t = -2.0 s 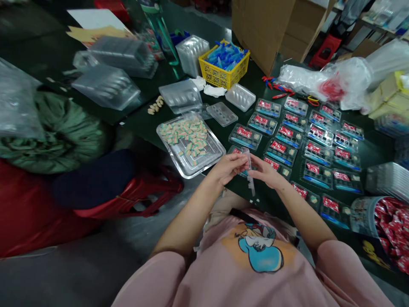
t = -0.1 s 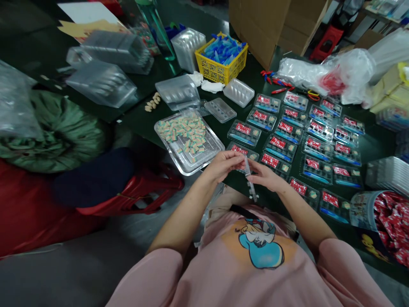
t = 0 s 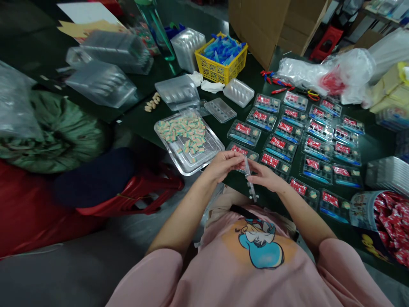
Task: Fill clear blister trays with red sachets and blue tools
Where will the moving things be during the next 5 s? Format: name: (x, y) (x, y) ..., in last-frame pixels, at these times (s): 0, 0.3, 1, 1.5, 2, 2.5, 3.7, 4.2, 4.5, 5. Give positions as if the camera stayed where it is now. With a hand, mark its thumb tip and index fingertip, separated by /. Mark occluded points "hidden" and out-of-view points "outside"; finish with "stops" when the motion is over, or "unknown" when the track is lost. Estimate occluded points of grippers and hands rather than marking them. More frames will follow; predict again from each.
clear plastic blister lid: (249, 177) (249, 178) (241, 160) (231, 166) (238, 168) (265, 162) (265, 166) (263, 166) (258, 158) (247, 160)
clear plastic blister lid: hidden hidden (283, 155) (272, 167) (271, 166) (277, 164) stops
left hand: (246, 159)/(245, 161) (246, 160)/(245, 161) (222, 150)/(218, 152) (211, 150)/(206, 156) (219, 154)/(215, 158) (257, 153)/(253, 155) (268, 161)/(265, 163) (266, 160)/(262, 163) (264, 157)/(261, 157) (248, 149)/(247, 152)
right hand: (247, 179)/(241, 158) (246, 180)/(241, 158) (280, 159)/(278, 140) (270, 178)/(270, 157) (266, 178)/(268, 158) (260, 175)/(263, 148) (265, 168)/(255, 155) (264, 166)/(254, 156) (261, 160)/(254, 154) (271, 150)/(267, 153)

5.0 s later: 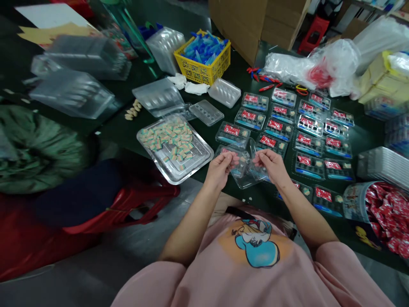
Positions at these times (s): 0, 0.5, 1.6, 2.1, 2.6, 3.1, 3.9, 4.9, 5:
clear plastic blister lid: (258, 164) (256, 162) (268, 145) stops
stack of clear blister lids: (206, 113) (206, 113) (205, 113) (204, 111) (227, 119) (244, 151) (253, 158) (328, 160) (332, 162)
left hand: (234, 154)/(234, 156) (238, 151)/(236, 156) (208, 118)/(198, 112) (205, 118)/(195, 114) (229, 134)/(220, 127) (249, 164)/(243, 164) (263, 171)/(257, 172) (283, 134)/(274, 133) (285, 131)/(278, 131)
right hand: (259, 153)/(255, 156) (261, 171)/(241, 158) (269, 159)/(273, 139) (267, 157)/(270, 142) (269, 147)/(272, 135) (242, 174)/(248, 147) (263, 173)/(256, 157) (342, 174)/(325, 159) (347, 177)/(329, 162)

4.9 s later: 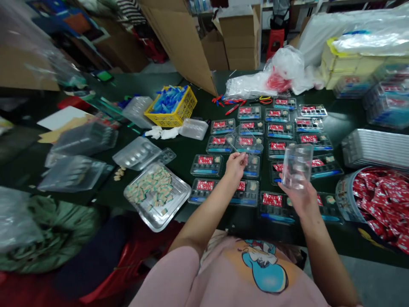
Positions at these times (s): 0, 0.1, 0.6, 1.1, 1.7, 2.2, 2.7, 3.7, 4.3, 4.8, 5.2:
stack of clear blister lids: (297, 166) (301, 168) (304, 166) (305, 166) (298, 164) (293, 167) (284, 166) (282, 181) (292, 185) (283, 190) (293, 191)
left hand: (245, 154)/(238, 156) (250, 149)/(243, 152) (254, 150)/(252, 147) (257, 144)/(256, 133) (259, 147)/(255, 137) (260, 149)/(259, 141) (281, 166)/(275, 148) unknown
right hand: (307, 181)/(293, 166) (313, 183)/(298, 169) (317, 182)/(302, 168) (318, 183)/(303, 169) (308, 181)/(297, 168) (302, 183)/(294, 171) (286, 183)/(286, 166) (283, 202)/(283, 182) (289, 206)/(289, 184) (284, 211)/(283, 188) (301, 209)/(292, 192)

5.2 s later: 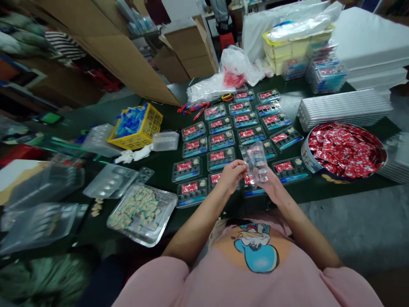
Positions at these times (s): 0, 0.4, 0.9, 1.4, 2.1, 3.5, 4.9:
stack of clear blister lids: (257, 162) (295, 157) (285, 172) (302, 170) (303, 170) (309, 172) (303, 173)
clear plastic blister lid: hidden (248, 167) (259, 170) (259, 179) (262, 179) (264, 177) (259, 181)
left hand: (247, 167)/(245, 168) (236, 163)/(233, 164) (245, 175)/(241, 170) (257, 191)/(252, 190) (257, 191)/(256, 194) (262, 185)/(265, 164) (307, 181)/(300, 180)
right hand: (266, 173)/(260, 164) (305, 169)/(295, 161) (297, 186)/(286, 176) (312, 186)/(300, 174) (313, 187)/(301, 176) (317, 191)/(307, 176) (298, 194)/(304, 173)

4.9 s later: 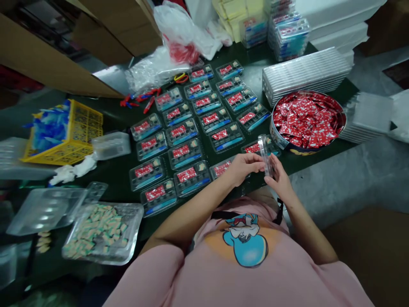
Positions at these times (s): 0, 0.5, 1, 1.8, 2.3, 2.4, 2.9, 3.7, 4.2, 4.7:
stack of clear blister lids: (266, 156) (257, 159) (249, 165) (215, 170) (207, 176) (206, 178) (206, 155) (197, 159) (201, 156) (201, 157)
clear plastic blister lid: hidden hidden hidden (261, 141) (255, 149) (254, 151) (255, 153) (259, 152) stops
left hand: (267, 165)/(263, 164) (260, 165)/(258, 166) (249, 167)/(247, 170) (209, 175)/(209, 175) (199, 181)/(200, 182) (198, 182)/(199, 184) (194, 159)/(195, 161) (187, 165)/(186, 169) (190, 162)/(190, 164) (189, 161)/(189, 166)
right hand: (264, 178)/(270, 155) (263, 178)/(262, 157) (260, 173)/(255, 155) (266, 162)/(265, 139) (266, 161)/(256, 139) (264, 161)/(255, 139) (265, 165)/(254, 141) (275, 159)/(259, 143) (276, 158)/(260, 142) (273, 161)/(255, 148)

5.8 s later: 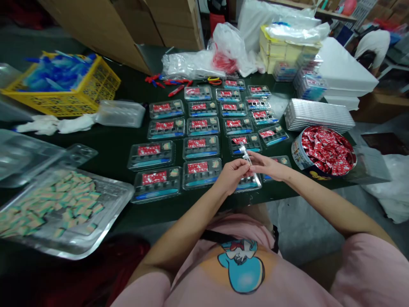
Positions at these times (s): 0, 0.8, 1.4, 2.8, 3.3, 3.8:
stack of clear blister lids: (250, 166) (249, 169) (248, 168) (226, 149) stops
left hand: (252, 165)/(250, 167) (250, 169)/(248, 170) (250, 167)/(248, 170) (218, 149)/(217, 154) (216, 150)/(215, 156) (219, 149)/(217, 154)
right hand: (250, 168)/(243, 152) (248, 171)/(241, 156) (249, 168)/(241, 159) (273, 131)/(282, 121) (276, 148)/(263, 129) (277, 152)/(264, 132)

